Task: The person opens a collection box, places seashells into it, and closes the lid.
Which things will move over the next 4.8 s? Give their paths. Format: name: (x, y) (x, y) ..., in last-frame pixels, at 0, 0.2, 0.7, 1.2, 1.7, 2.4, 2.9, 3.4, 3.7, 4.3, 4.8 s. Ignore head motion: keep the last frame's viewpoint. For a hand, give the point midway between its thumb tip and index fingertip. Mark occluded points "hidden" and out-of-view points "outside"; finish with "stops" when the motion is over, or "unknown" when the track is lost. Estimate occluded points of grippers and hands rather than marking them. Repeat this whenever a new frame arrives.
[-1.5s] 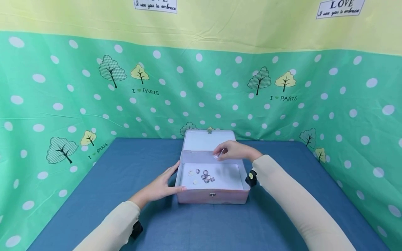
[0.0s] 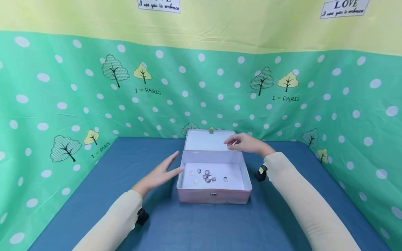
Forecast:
hinged lid of pink tin box: (210, 140) (210, 140) (210, 140) (210, 140) (212, 140) (212, 136) (213, 132) stops
left hand: (176, 160) (174, 150) (173, 140) (179, 145) (181, 147) (181, 145) (181, 144) (180, 144) (180, 144) (180, 129) (178, 118)
right hand: (223, 147) (227, 144) (236, 143) (240, 147) (236, 148) (237, 145) (238, 144) stops

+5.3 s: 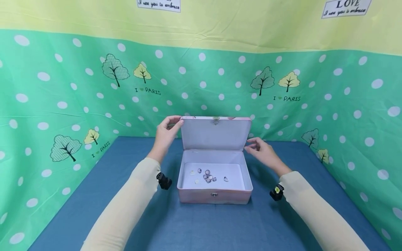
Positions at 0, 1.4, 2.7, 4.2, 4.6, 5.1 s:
hinged lid of pink tin box: (215, 133) (216, 139) (215, 155) (215, 170) stops
left hand: (178, 118) (176, 135) (175, 158) (178, 173) stops
right hand: (244, 145) (216, 147) (211, 177) (210, 207) stops

